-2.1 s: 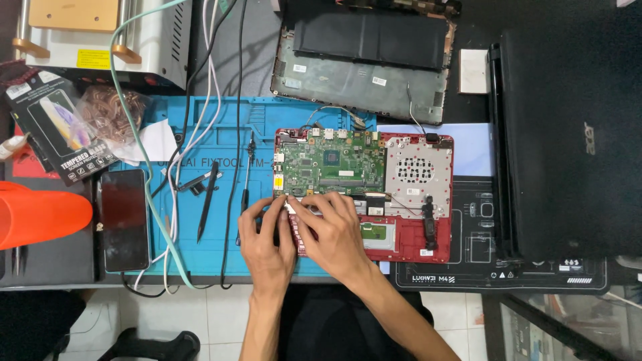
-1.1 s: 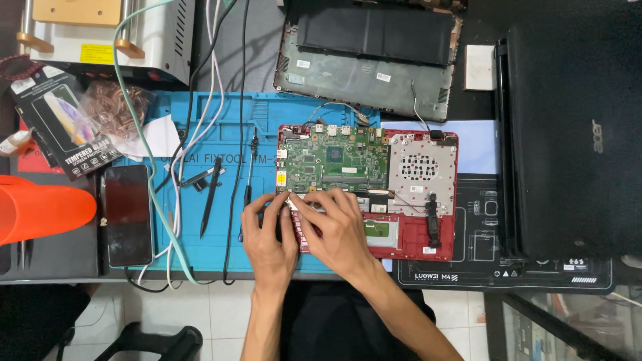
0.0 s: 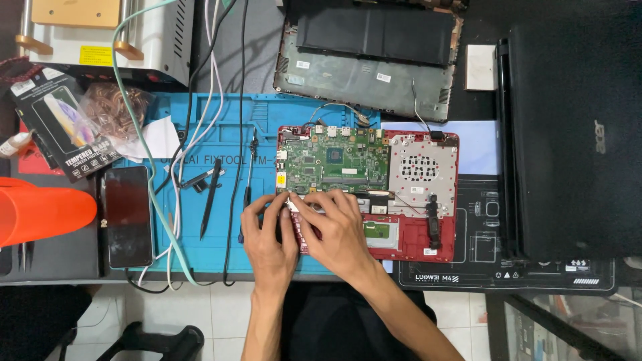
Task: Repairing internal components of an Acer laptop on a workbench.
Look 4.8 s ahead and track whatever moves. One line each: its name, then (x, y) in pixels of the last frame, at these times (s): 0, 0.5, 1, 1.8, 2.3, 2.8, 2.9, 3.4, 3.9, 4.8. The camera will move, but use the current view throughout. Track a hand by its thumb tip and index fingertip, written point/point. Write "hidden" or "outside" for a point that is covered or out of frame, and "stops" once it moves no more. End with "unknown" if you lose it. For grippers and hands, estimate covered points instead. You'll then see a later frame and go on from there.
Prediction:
left hand: (285, 212)/(283, 194) (285, 212)/(284, 196) (285, 212)/(283, 195) (285, 213)/(282, 191) (284, 214)/(283, 195) (285, 212)/(284, 194) (284, 211)/(280, 195) (285, 213)/(284, 193) (266, 216)/(267, 201) (279, 227)/(278, 211)
right hand: (302, 218)/(290, 196) (302, 219)/(291, 193) (301, 219)/(291, 195) (302, 220)/(291, 198) (302, 221)/(291, 195) (302, 223)/(293, 192) (301, 223)/(292, 192) (301, 225)/(294, 191) (308, 220)/(300, 198) (323, 218)/(312, 205)

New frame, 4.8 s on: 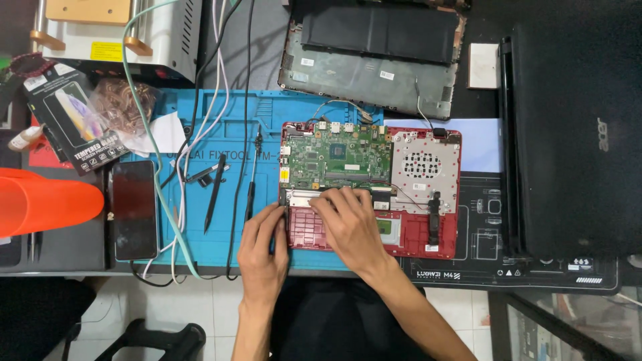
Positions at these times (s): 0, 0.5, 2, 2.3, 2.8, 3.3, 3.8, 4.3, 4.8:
thin speaker wire: (365, 189) (364, 190) (366, 202) (365, 199) stops
left hand: (280, 223)/(280, 208) (279, 225)/(280, 210) (289, 224)/(281, 205) (289, 224)/(288, 206) (288, 224)/(282, 203) (289, 228)/(288, 206) (287, 235)/(290, 207) (286, 243)/(292, 211) (295, 245)/(299, 206)
right hand: (324, 215)/(314, 201) (319, 223)/(304, 209) (352, 219)/(349, 209) (334, 224)/(334, 210) (333, 223)/(332, 217) (311, 229)/(310, 218) (318, 216)/(315, 209) (316, 211)/(317, 207) (325, 215)/(325, 211)

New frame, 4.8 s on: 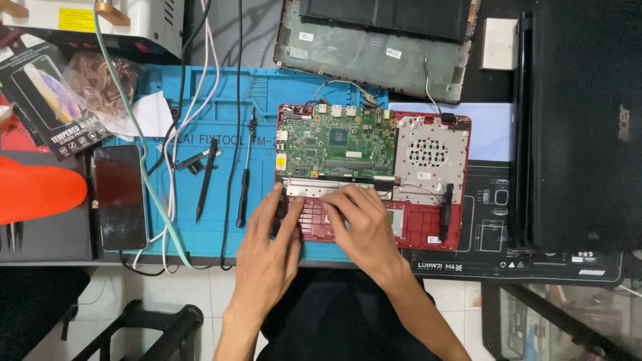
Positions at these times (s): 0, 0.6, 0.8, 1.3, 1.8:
left hand: (295, 236)/(298, 196) (306, 242)/(320, 202) (307, 240)/(320, 200) (330, 240)/(334, 205) (334, 237)/(334, 204)
right hand: (327, 206)/(326, 201) (338, 217)/(335, 206) (348, 219)/(344, 208) (356, 210)/(356, 204) (360, 199)/(359, 191)

